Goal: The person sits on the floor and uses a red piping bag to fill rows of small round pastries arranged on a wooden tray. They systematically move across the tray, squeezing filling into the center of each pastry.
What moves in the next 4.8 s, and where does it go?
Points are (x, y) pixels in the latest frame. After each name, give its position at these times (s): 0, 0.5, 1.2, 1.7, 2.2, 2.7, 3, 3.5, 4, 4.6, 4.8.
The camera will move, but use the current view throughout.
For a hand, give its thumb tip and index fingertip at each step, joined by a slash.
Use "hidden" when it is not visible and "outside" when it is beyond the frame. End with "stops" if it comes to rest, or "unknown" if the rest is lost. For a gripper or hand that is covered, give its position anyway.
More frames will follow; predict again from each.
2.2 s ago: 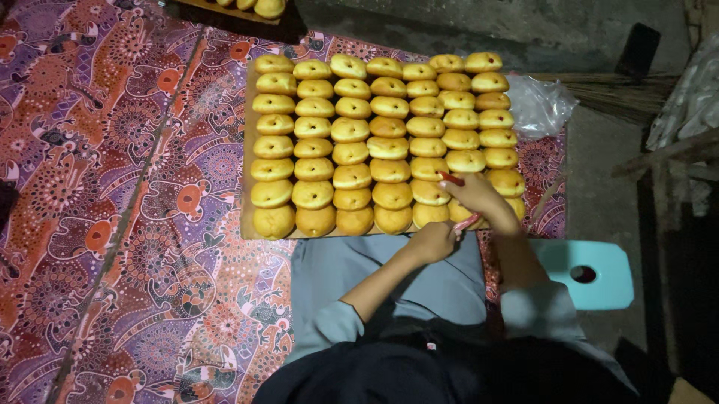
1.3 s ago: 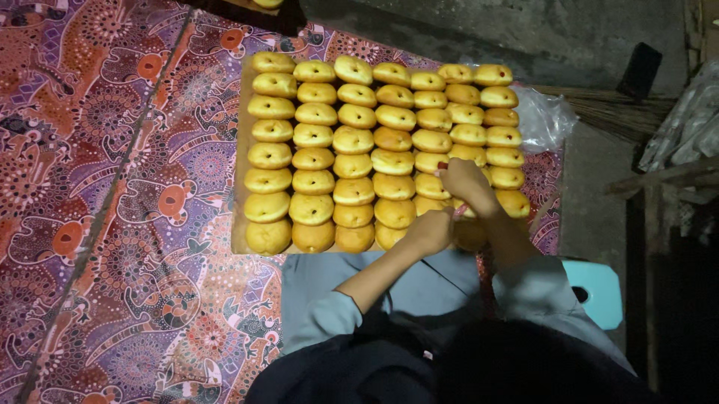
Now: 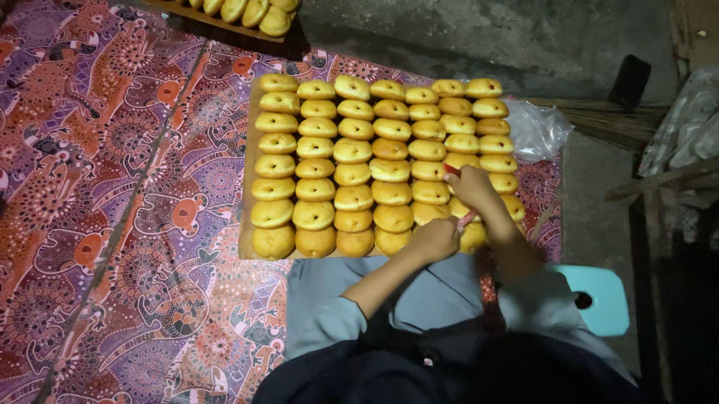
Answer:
thin red piping bag: (465, 198) (459, 185) (460, 187) (461, 187) (467, 170) (455, 163) (453, 164) (452, 168) (453, 166) (455, 152) (452, 147)
left hand: (461, 229)/(455, 230) (461, 209)/(457, 210) (464, 208)/(461, 207) (467, 210)/(463, 207) (470, 193)/(463, 196) (460, 183)/(454, 187) (455, 191)/(448, 188) (448, 192)/(442, 188) (446, 191)/(443, 189) (450, 171)/(445, 174) (448, 165)/(443, 165)
right hand: (445, 177)/(459, 179) (436, 169)/(446, 167) (431, 167)/(442, 166) (432, 167)/(443, 167) (436, 151)/(451, 154) (425, 148)/(437, 150) (425, 148)/(436, 152) (428, 149)/(438, 152) (429, 147)/(439, 152) (430, 126)/(441, 141) (421, 123)/(435, 136)

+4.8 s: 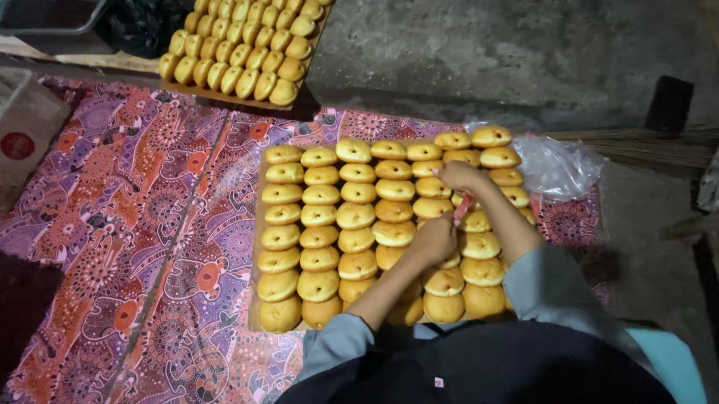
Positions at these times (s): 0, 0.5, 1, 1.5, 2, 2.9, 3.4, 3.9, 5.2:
thin red piping bag: (464, 196) (459, 198) (460, 199) (461, 198) (453, 183) (451, 184) (458, 192) (432, 241) (441, 250)
left hand: (456, 222)/(453, 221) (455, 222)/(446, 223) (452, 222)/(445, 222) (454, 228)/(447, 221) (447, 207)/(441, 208) (444, 207)/(440, 208) (443, 238)/(440, 234) (424, 260)/(422, 258) (446, 296)/(440, 298)
right hand: (432, 171)/(448, 181) (432, 170)/(441, 177) (435, 169)/(443, 175) (437, 164)/(446, 181) (428, 150)/(435, 159) (432, 148)/(436, 155) (456, 164)/(450, 169) (442, 240)/(427, 237) (439, 221)/(437, 230)

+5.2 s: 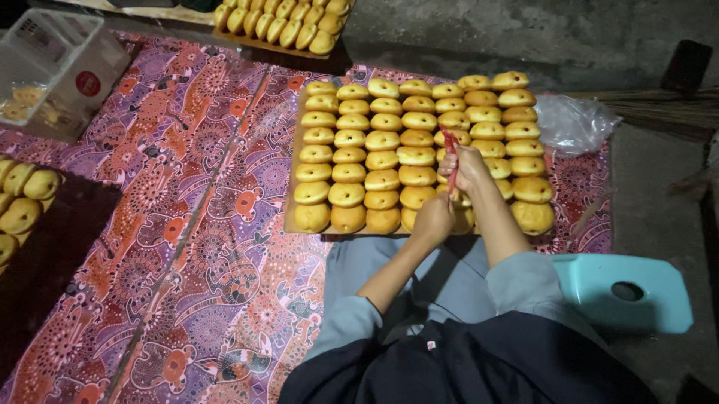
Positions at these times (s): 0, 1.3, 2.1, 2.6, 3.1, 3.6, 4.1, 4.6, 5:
thin red piping bag: (452, 163) (388, 273) (422, 260) (418, 266) (402, 271) (403, 266) (402, 267) (398, 267) (397, 271)
left hand: (453, 196)/(448, 202) (379, 317)/(374, 319) (384, 253)/(368, 243) (386, 232)/(362, 219) (369, 256)/(363, 243) (365, 250)/(362, 231) (363, 242)/(361, 222) (386, 265)/(389, 260) (398, 265)/(405, 272)
right hand: (452, 143)/(449, 148) (391, 258)/(387, 265) (418, 241)/(413, 238) (414, 255)/(408, 261) (397, 259)/(390, 267) (397, 256)/(392, 265) (396, 252)/(393, 262) (389, 243)/(387, 251) (388, 241)/(384, 250)

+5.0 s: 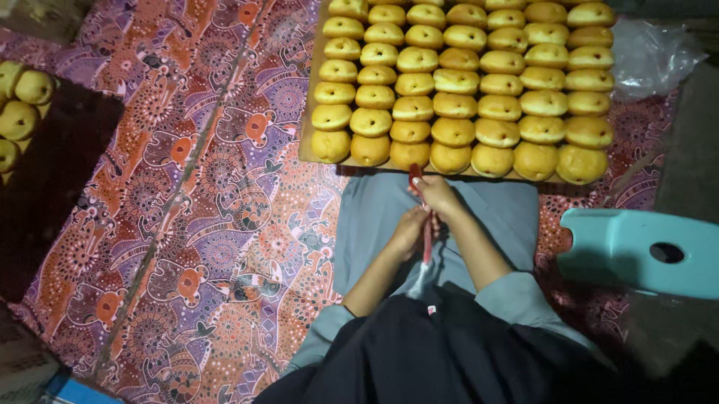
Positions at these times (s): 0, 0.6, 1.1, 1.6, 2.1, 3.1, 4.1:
thin red piping bag: (425, 213) (420, 209) (424, 207) (424, 206) (426, 207) (438, 181) (437, 184)
left hand: (427, 207)/(434, 214) (422, 206)/(426, 217) (424, 209)/(428, 220) (427, 210)/(430, 222) (429, 216)/(433, 227) (428, 223)/(436, 229) (428, 239)/(429, 248)
right hand: (417, 181)/(412, 191) (414, 182)/(412, 192) (415, 178)/(415, 187) (416, 174)/(416, 182) (417, 175)/(416, 184) (439, 191)/(422, 194) (437, 178)/(432, 184)

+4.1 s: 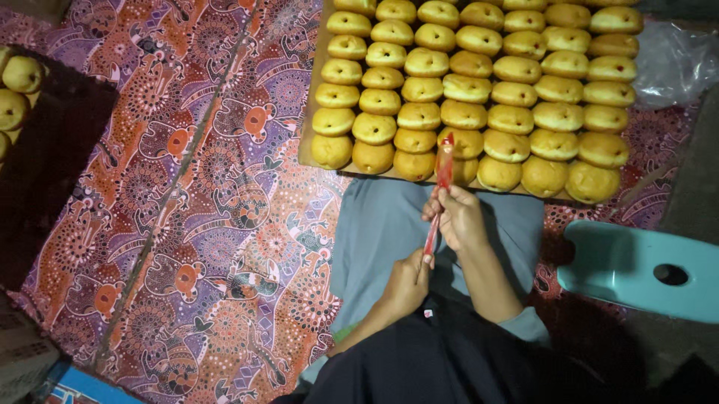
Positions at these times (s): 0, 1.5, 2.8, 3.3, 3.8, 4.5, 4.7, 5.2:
thin red piping bag: (440, 196) (427, 208) (430, 206) (429, 207) (426, 207) (436, 217) (447, 215) (555, 245)
left hand: (428, 255)/(429, 263) (418, 264)/(421, 271) (423, 263)/(425, 272) (422, 264)/(424, 271) (423, 259)/(426, 265) (436, 273)/(434, 276) (437, 276)/(438, 276) (515, 288)/(508, 289)
right hand: (440, 189)/(435, 195) (425, 179)/(419, 185) (428, 164)/(430, 177) (427, 162)/(427, 178) (423, 157)/(424, 178) (421, 160)/(429, 174) (432, 168)/(435, 186) (566, 228)/(551, 234)

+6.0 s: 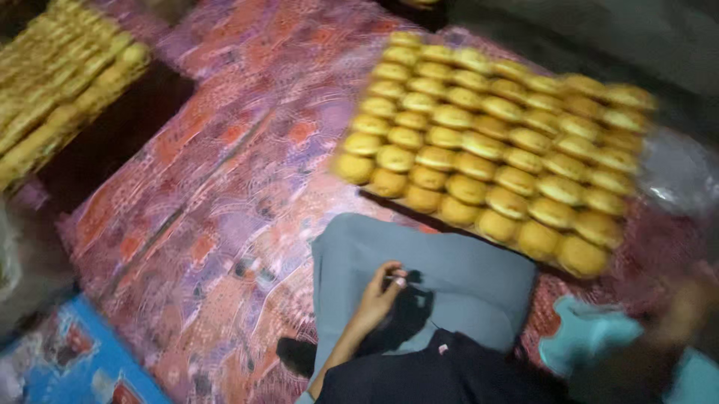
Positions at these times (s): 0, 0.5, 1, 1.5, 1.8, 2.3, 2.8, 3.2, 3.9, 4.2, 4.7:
left hand: (401, 281)/(399, 265) outside outside (295, 393)/(285, 392) (315, 384)/(308, 381) outside outside outside outside outside outside
right hand: (513, 201)/(506, 200) (368, 159)/(364, 158) (296, 201)/(290, 203) (231, 375)/(220, 381) outside (286, 382)/(282, 376) (222, 396)/(197, 400) (235, 403)/(224, 401) outside outside outside

